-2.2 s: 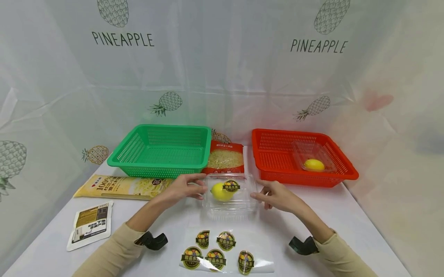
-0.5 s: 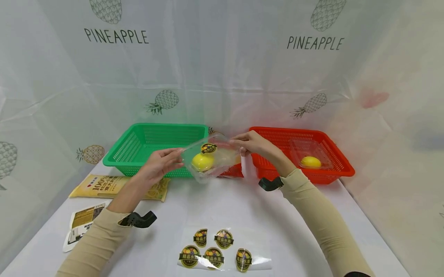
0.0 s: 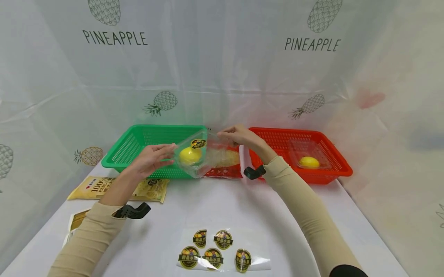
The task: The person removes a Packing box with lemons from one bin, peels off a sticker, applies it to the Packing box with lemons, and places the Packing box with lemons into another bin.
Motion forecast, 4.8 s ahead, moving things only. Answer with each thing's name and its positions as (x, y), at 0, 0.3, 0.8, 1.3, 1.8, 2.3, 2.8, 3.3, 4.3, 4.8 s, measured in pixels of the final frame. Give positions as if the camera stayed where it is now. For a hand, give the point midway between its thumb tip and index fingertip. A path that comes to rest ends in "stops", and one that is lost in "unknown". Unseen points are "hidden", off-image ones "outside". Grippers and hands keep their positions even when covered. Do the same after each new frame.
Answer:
clear plastic box with lemon: (199, 153) (193, 152) (188, 145) (182, 143) (182, 145) (181, 147) (181, 147) (182, 148) stops
left hand: (173, 146) (171, 146) (167, 141) (162, 136) (162, 141) (164, 147) (163, 144) (164, 148) (168, 151) (167, 151)
right hand: (218, 137) (212, 136) (208, 124) (198, 130) (195, 139) (194, 141) (191, 146) (191, 149) stops

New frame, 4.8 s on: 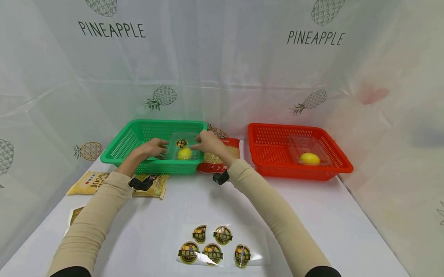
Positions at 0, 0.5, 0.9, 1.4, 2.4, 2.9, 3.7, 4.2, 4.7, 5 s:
clear plastic box with lemon: (309, 152) (309, 152) (309, 152) (309, 152) (309, 152) (309, 152) (309, 152) (309, 152) (307, 151) (298, 152)
left hand: (166, 147) (166, 146) (169, 143) (184, 148) (219, 185) (243, 191) (282, 183) (293, 169) (293, 160) (291, 157)
right hand: (192, 147) (201, 145) (210, 150) (223, 157) (247, 179) (273, 174) (316, 156) (322, 159) (317, 160) (312, 159)

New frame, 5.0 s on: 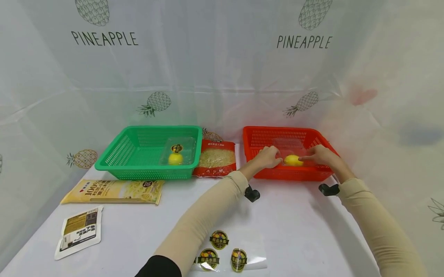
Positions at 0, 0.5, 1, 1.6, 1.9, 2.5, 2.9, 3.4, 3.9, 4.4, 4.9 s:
clear plastic box with lemon: (291, 153) (289, 153) (288, 153) (289, 151) (290, 151) (290, 147) (285, 145) (274, 144) (259, 146) (246, 152) (240, 159)
left hand: (285, 158) (284, 163) (284, 164) (283, 155) (283, 153) (282, 147) (276, 140) (263, 139) (246, 142) (230, 149) (221, 156)
right hand: (306, 160) (304, 158) (304, 158) (305, 156) (307, 156) (306, 152) (302, 147) (294, 141) (282, 137) (267, 138) (261, 139)

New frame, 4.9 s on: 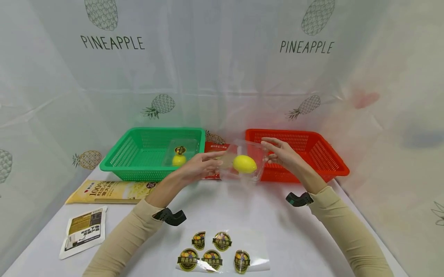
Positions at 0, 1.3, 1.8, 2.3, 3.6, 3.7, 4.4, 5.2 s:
clear plastic box with lemon: (243, 161) (228, 187) (228, 194) (226, 194) stops
left hand: (225, 158) (205, 171) (206, 177) (205, 178) (203, 185) (203, 188) (211, 231) (215, 239)
right hand: (265, 141) (255, 180) (253, 191) (251, 192) (253, 203) (251, 213) (229, 236) (224, 239)

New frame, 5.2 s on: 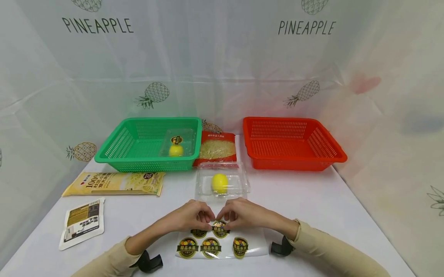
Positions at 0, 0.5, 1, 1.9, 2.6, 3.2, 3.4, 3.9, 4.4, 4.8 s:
round black and gold sticker: (220, 229) (220, 230) (221, 230) (224, 213) (222, 183) (222, 174) stops
left hand: (213, 229) (215, 231) (216, 229) (218, 215) (217, 185) (217, 175) (218, 174) (220, 171) stops
right hand: (222, 229) (223, 230) (224, 228) (228, 213) (231, 186) (227, 176) stops

